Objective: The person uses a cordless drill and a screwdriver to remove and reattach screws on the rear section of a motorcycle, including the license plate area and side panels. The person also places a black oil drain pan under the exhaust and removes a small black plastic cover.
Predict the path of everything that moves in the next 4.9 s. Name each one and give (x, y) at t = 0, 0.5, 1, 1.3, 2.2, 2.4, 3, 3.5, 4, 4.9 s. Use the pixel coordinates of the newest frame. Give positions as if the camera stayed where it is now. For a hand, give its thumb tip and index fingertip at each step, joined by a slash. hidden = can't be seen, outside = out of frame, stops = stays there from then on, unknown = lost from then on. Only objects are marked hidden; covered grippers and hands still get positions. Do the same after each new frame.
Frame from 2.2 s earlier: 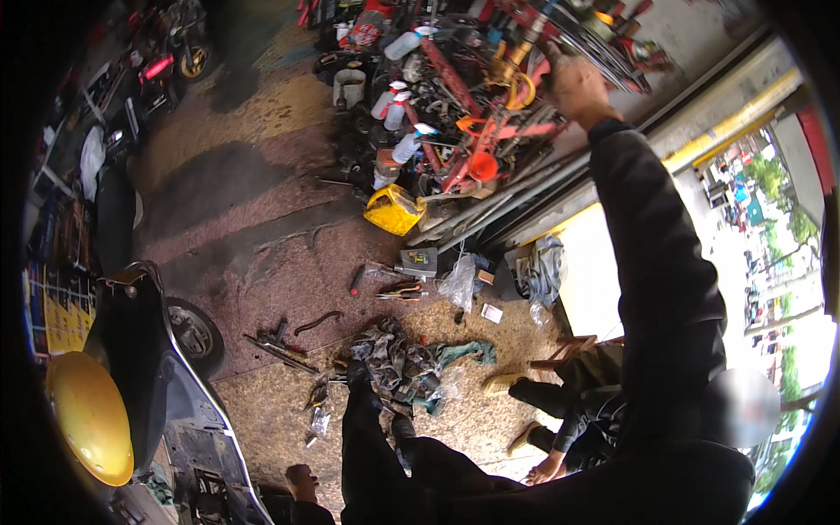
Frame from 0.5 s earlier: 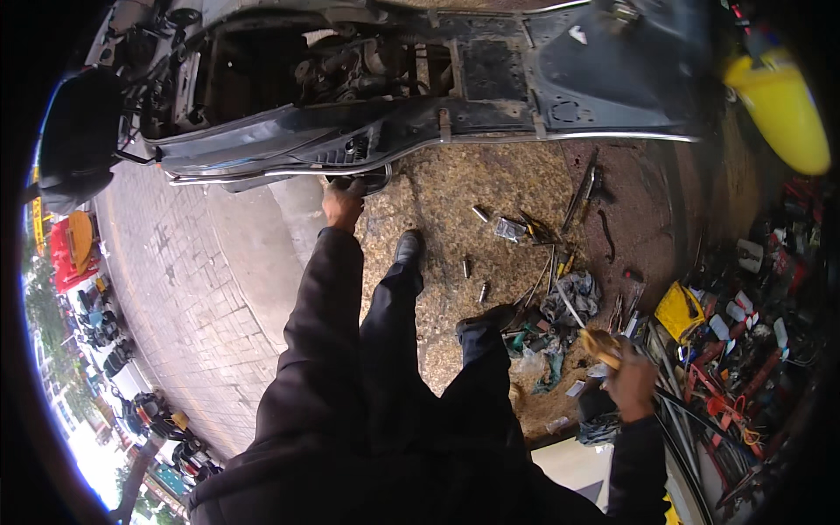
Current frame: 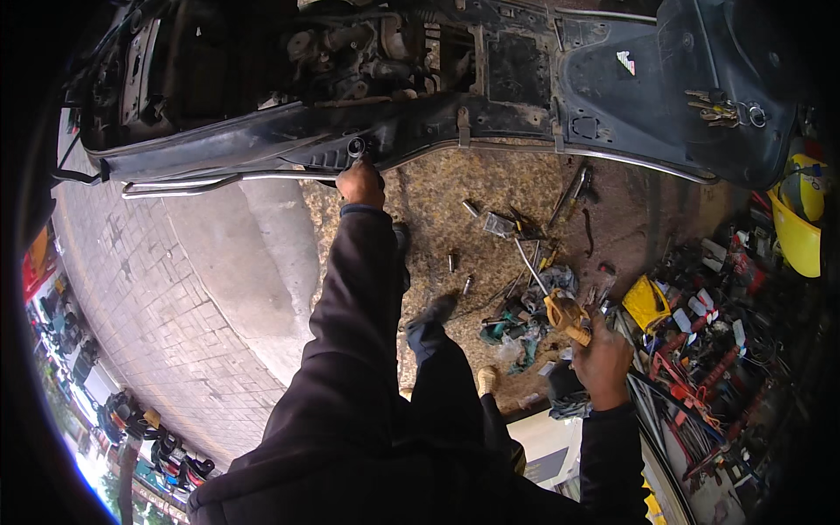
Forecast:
yellow air blow gun: (564, 315) (522, 341) (212, 412) (163, 410) (155, 408) (155, 412) (218, 383) (478, 313) (491, 292) (403, 300)
small metal spring with strainer: (361, 159) (329, 227) (152, 371) (127, 386) (134, 379) (136, 382) (164, 319) (429, 160) hidden hidden
round metal drain plug cap: (356, 146) (356, 146) (356, 146) (356, 146) (356, 146) (356, 146) (356, 146) (356, 146) (356, 146) (261, 237)
left hand: (366, 154)/(365, 163) (330, 220)/(330, 215) (155, 376)/(150, 376) (131, 392)/(128, 393) (140, 388)/(139, 387) (138, 390)/(139, 387) (160, 327)/(160, 328) (419, 155)/(409, 149) (425, 131)/(415, 120) (277, 226)/(275, 225)
right hand: (578, 348)/(594, 313) (537, 366)/(550, 345) (239, 431)/(243, 415) (177, 422)/(179, 412) (167, 421)/(169, 411) (174, 423)/(174, 414) (244, 403)/(233, 373) (471, 332)/(507, 297) (486, 307)/(526, 268) (423, 321)/(421, 257)

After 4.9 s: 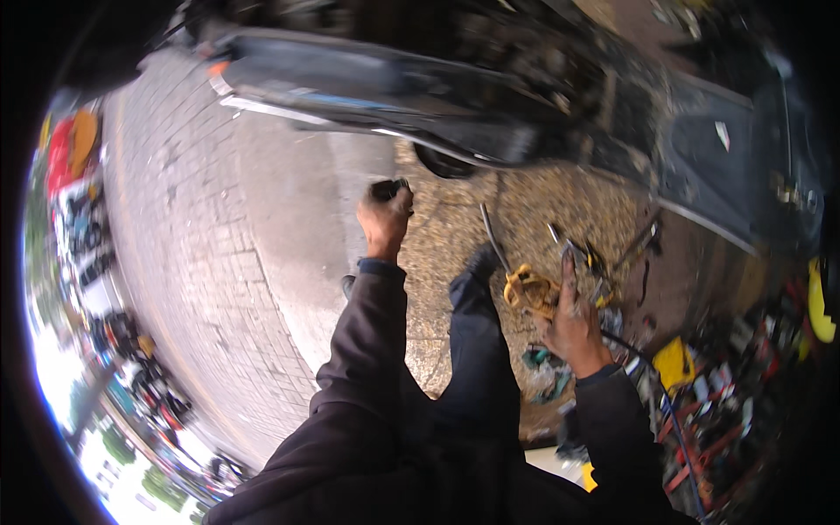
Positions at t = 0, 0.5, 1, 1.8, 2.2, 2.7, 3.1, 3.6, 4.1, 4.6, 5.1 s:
yellow air blow gun: (529, 290) (211, 345) (199, 364) (206, 367) (207, 364) (206, 357) (210, 361) (261, 338) (350, 342) (500, 303) (475, 279)
round metal drain plug cap: (386, 192) (198, 327) (196, 345) (204, 338) (207, 326) (207, 323) (203, 312) (212, 284) (277, 250) (501, 146) hidden
left hand: (404, 187)/(397, 186) (205, 324)/(197, 323) (202, 343)/(198, 343) (210, 336)/(205, 332) (213, 326)/(208, 321) (213, 323)/(209, 317) (210, 314)/(206, 304) (219, 292)/(214, 272) (282, 254)/(282, 235) (507, 159)/(503, 142) (485, 162)/(474, 140)
right hand: (535, 315)/(564, 252) (219, 370)/(232, 356) (205, 381)/(214, 377) (207, 387)/(221, 379) (208, 383)/(221, 376) (209, 377)/(222, 375) (211, 385)/(225, 374) (268, 370)/(275, 329) (362, 373)/(379, 326) (494, 327)/(526, 297) (473, 299)/(499, 268)

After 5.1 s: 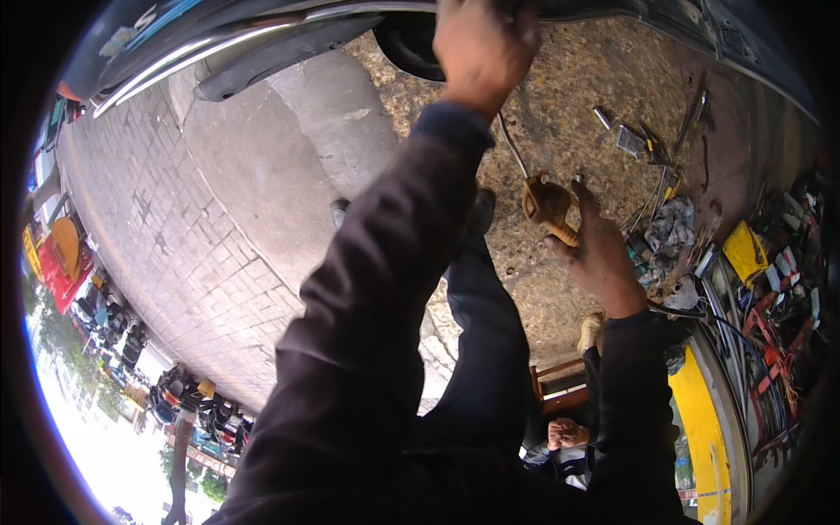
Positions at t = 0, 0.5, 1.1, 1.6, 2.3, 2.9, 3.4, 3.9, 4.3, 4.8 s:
yellow air blow gun: (547, 206) (443, 149) (462, 115) (470, 134) (482, 135) (439, 30) (422, 2) stops
left hand: (515, 12)/outside (410, 118)/(422, 118) (459, 103)/(469, 110) (449, 100)/(456, 105) (458, 101)/(466, 103) (387, 48)/(410, 47) (410, 77)/(419, 77) (407, 80)/(415, 82) (406, 76)/(416, 77) (420, 71)/(430, 68)
right hand: (553, 239)/(578, 181) (390, 65)/(415, 45) outside (368, 12)/outside outside (438, 58)/(476, 32) (412, 20)/(465, 16) (415, 21)/(462, 15) (413, 21)/(466, 18) (408, 19)/(466, 18)

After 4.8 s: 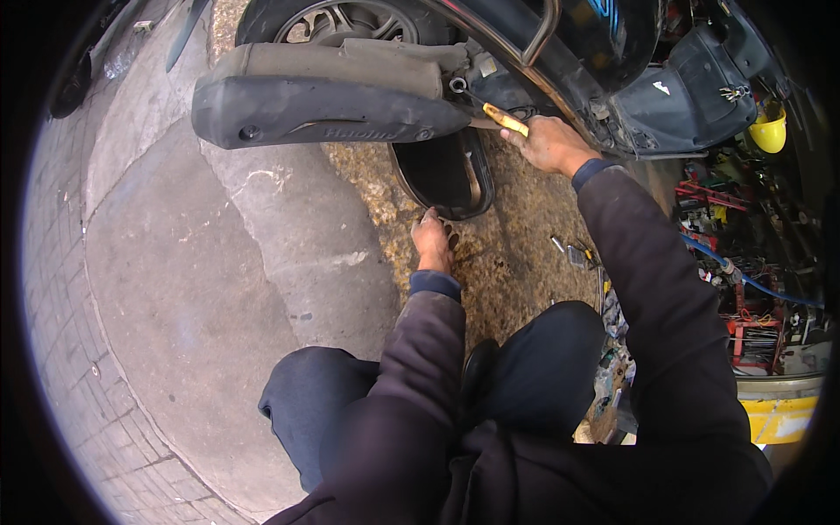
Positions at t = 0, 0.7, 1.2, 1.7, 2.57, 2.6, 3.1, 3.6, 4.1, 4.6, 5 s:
yellow air blow gun: (504, 119) (498, 105) (497, 111) (496, 110) (487, 103) (489, 102) (499, 89) (500, 85) (492, 93) (503, 100) (501, 103)
black oil drain pan: (441, 175) (430, 169) (433, 172) (435, 172) (440, 173) (440, 173) (432, 161) (426, 153) (438, 163) (444, 175) (443, 172)
left hand: (431, 208)/(437, 206) (445, 200)/(452, 205) (441, 201)/(449, 206) (437, 201)/(442, 203) (430, 205)/(440, 213) (431, 205)/(441, 213) (424, 199)/(432, 205) (419, 194)/(427, 199) (421, 196)/(432, 203) (419, 201)/(425, 205) (415, 205)/(425, 203)
right hand: (500, 131)/(535, 143) (496, 122)/(533, 117) (494, 122)/(532, 120) (494, 122)/(531, 123) (485, 114)/(519, 115) (485, 115)/(519, 115) (502, 94)/(511, 88) (504, 98)/(526, 104) (491, 92)/(532, 120) (494, 107)/(542, 131) (489, 109)/(537, 128)

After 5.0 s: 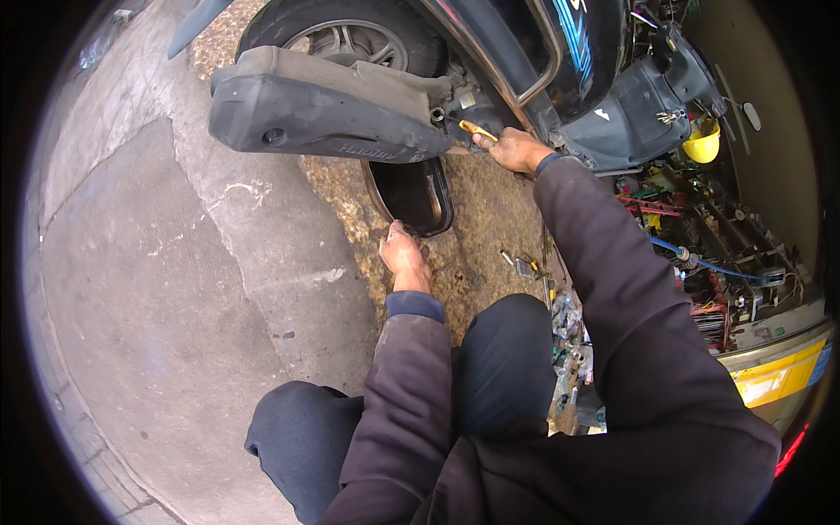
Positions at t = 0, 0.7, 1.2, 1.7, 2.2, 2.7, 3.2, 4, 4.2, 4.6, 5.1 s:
yellow air blow gun: (476, 131) (478, 142) (476, 144) (476, 147) (487, 166) (514, 306) (526, 340) (537, 338) stops
black oil drain pan: (408, 194) (408, 194) (408, 194) (408, 194) (408, 194) (408, 194) (409, 184) (464, 221) (491, 238) (543, 263) (564, 284)
left hand: (393, 222)/(403, 220) (389, 223)/(396, 222) (388, 224)/(395, 224) (386, 225)/(394, 225) (381, 226)/(387, 228) (383, 234)/(377, 235) (368, 216)/(358, 217) (413, 263)/(400, 249) (446, 257)/(430, 250) (453, 210)/(437, 199) (529, 158)/(517, 152)
right hand: (468, 136)/(503, 154) (473, 149)/(499, 164) (472, 154)/(493, 163) (471, 157)/(493, 164) (481, 180)/(503, 183) (512, 316)/(523, 297) (526, 343)/(533, 331) (466, 275)/(451, 275) (490, 286)/(480, 282) (528, 307)/(525, 305) (540, 320)/(550, 314)

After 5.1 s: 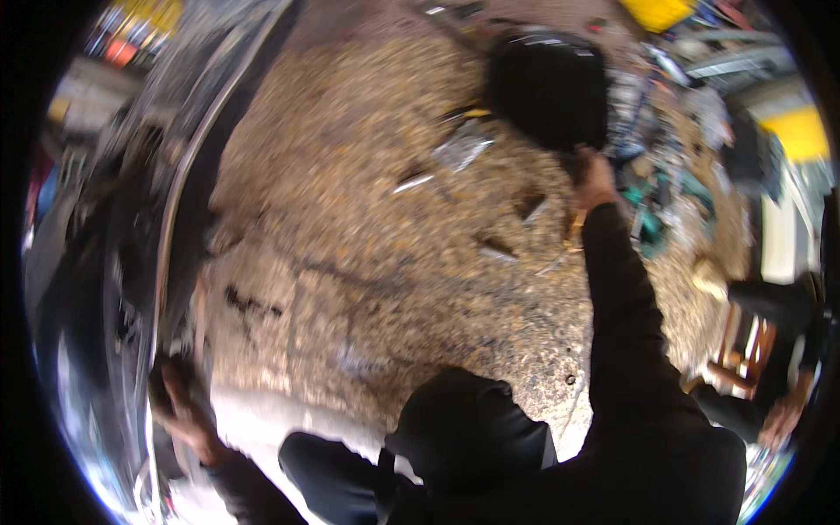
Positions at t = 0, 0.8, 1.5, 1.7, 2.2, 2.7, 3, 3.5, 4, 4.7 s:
black oil drain pan: (547, 89) (557, 51) (557, 51) (557, 51) (557, 51) (557, 51) (557, 51) (557, 51) hidden hidden
small metal spring with strainer: hidden hidden (186, 359) (191, 378) (196, 373) (215, 369) (218, 359) (241, 312) hidden hidden
round metal drain plug cap: hidden hidden (132, 300) (129, 281) (135, 328) (215, 357) (222, 345) (250, 322) hidden hidden
steel wrench socket: (532, 207) (479, 176) (117, 283) (119, 280) (126, 273) (126, 273) hidden hidden hidden hidden
left hand: (165, 368)/(167, 354) (138, 210)/(126, 197) (192, 369)/(182, 361) (197, 384)/(194, 382) (201, 386)/(195, 379) (217, 376)/(207, 370) (220, 377)/(207, 371) (176, 443)/(168, 441) (182, 438)/(173, 437) (192, 439)/(181, 438)
right hand: (576, 166)/(580, 148) (491, 154)/(481, 152) (133, 278)/(121, 263) (140, 279)/(126, 265) (152, 327)/(130, 308) (227, 360)/(210, 344) (227, 348)/(225, 341) (250, 313)/(250, 312) (228, 260)/(225, 261) (222, 252)/(218, 253)

